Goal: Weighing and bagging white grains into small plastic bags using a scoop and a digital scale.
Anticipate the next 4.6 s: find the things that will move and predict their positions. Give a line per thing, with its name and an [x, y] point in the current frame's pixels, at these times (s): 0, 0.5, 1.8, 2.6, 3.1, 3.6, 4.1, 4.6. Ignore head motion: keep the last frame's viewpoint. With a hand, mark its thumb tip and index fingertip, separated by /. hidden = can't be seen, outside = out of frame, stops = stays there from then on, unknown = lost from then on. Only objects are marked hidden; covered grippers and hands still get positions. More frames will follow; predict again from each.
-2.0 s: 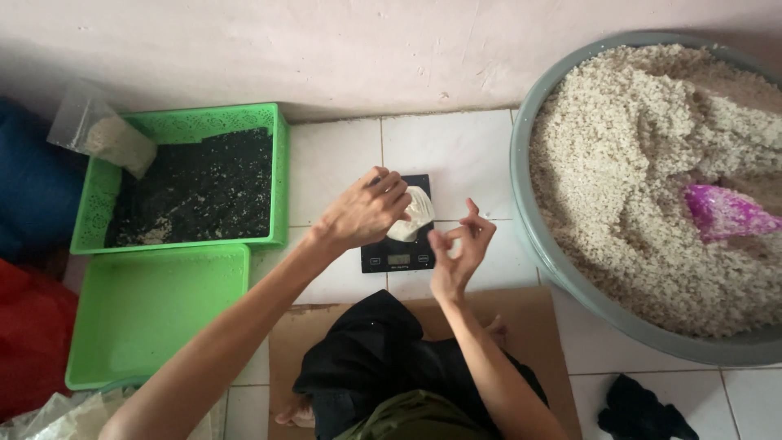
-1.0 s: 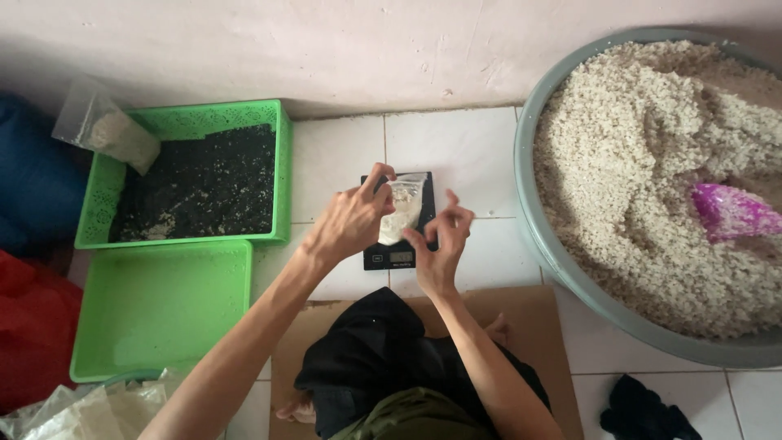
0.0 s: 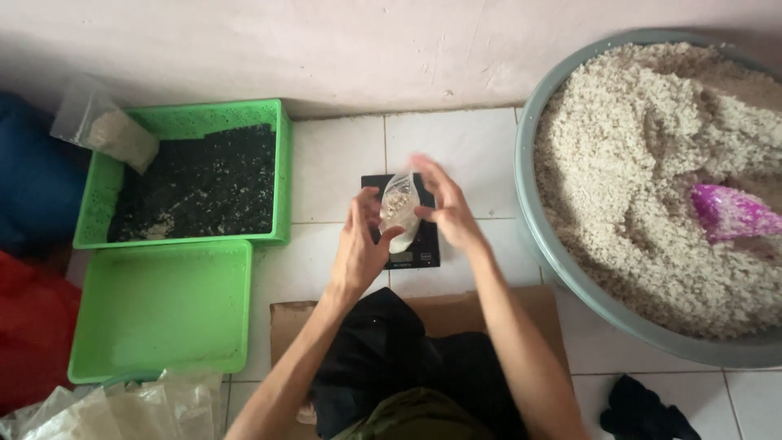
clear zip bag filled with white grains: [400, 213] [403, 230] [403, 224] [404, 223] [408, 225] [408, 227] [410, 226] [400, 226]
left hand: [403, 227]/[376, 187] [389, 223]/[385, 220] [391, 204]/[386, 205] [388, 209]/[397, 198] [398, 207]/[399, 201] [411, 214]/[410, 200] [431, 230]/[418, 183] [333, 231]/[346, 221]
right hand: [408, 215]/[412, 159] [425, 216]/[428, 215] [416, 207]/[417, 207] [416, 206]/[413, 208] [412, 211]/[416, 210] [435, 203]/[429, 212] [463, 205]/[462, 195] [480, 214]/[466, 216]

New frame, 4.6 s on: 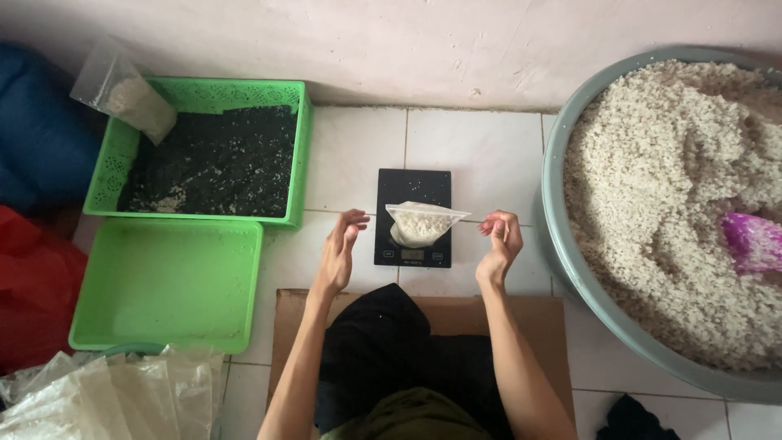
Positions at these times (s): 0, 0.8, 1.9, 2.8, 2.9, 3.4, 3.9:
clear zip bag filled with white grains: [420, 224] [420, 224] [420, 224] [424, 223] [424, 222] [412, 215] [174, 100]
left hand: [354, 223]/[365, 214] [357, 219]/[370, 210] [371, 222]/[379, 214] [418, 257]/[406, 204] [421, 257]/[409, 203] [428, 244]/[408, 205] [216, 118]/[178, 111]
right hand: [503, 218]/[487, 218] [498, 217]/[486, 219] [495, 218]/[486, 219] [482, 260]/[496, 250] [493, 255]/[507, 246] [472, 245]/[481, 237] [451, 254]/[451, 243]

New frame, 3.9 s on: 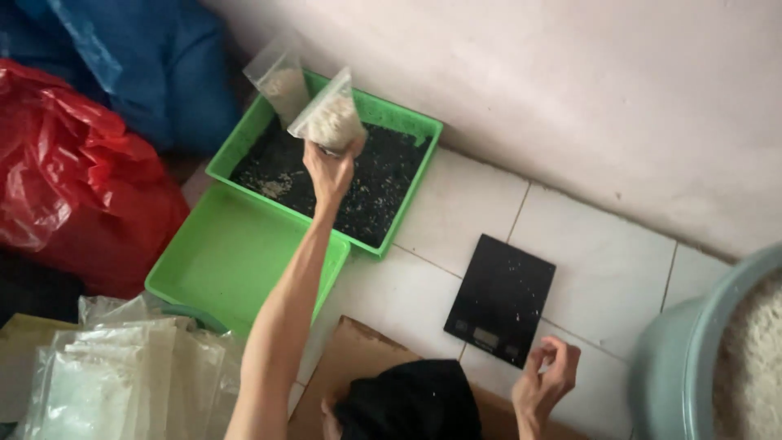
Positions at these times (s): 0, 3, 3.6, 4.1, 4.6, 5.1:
clear zip bag filled with white grains: [331, 119] [310, 116] [310, 116] [310, 116] [310, 116] hidden
small clear plastic bag: hidden outside [474, 358] [581, 407] outside outside
left hand: [357, 142]/[327, 126] outside [436, 422]/[474, 358] outside/[646, 416] outside outside
right hand: [537, 354]/[541, 343] [534, 339]/[534, 325] [492, 416]/[519, 325] outside/[623, 370] outside outside

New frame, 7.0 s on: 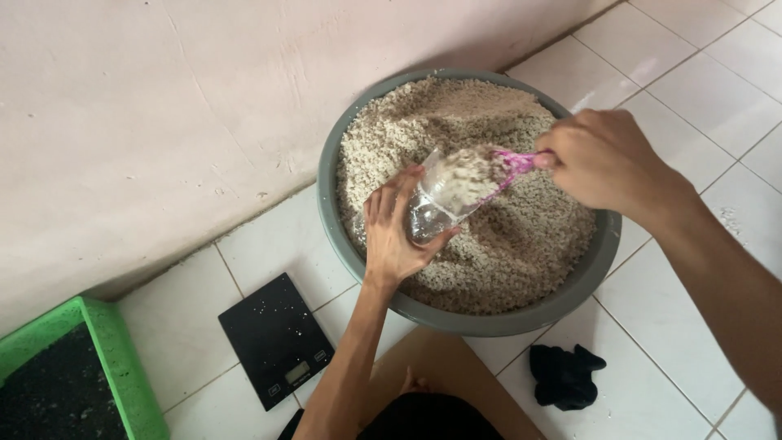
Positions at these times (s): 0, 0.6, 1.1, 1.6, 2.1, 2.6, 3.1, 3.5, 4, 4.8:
pink plastic scoop: [486, 171] [542, 135] [544, 200] [523, 190] [486, 166] [450, 177] [556, 128] [520, 148] [507, 156] [516, 160]
right hand: [534, 157]/[536, 156] [622, 132]/[638, 144] [583, 195]/[585, 202] [569, 204]/[571, 199] [538, 156]/[544, 166] [489, 149]/[509, 158] [589, 111]/[626, 137] [551, 156]/[553, 155] [559, 165]/[558, 165] [556, 167]/[584, 169]

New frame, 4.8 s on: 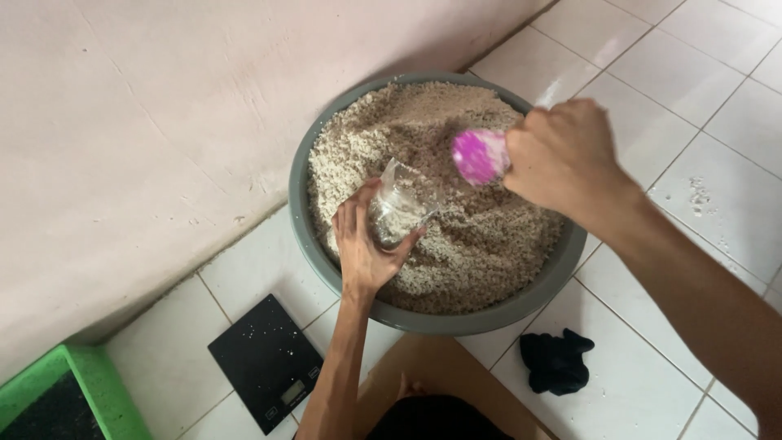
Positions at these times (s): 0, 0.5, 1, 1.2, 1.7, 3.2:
pink plastic scoop: [481, 156] [484, 203] [471, 166] [446, 168] [433, 156] [430, 170]
right hand: [518, 159]/[545, 158] [507, 194]/[525, 208] [524, 169]/[521, 160] [496, 153]/[511, 166] [480, 151]/[497, 161] [472, 148]/[499, 168]

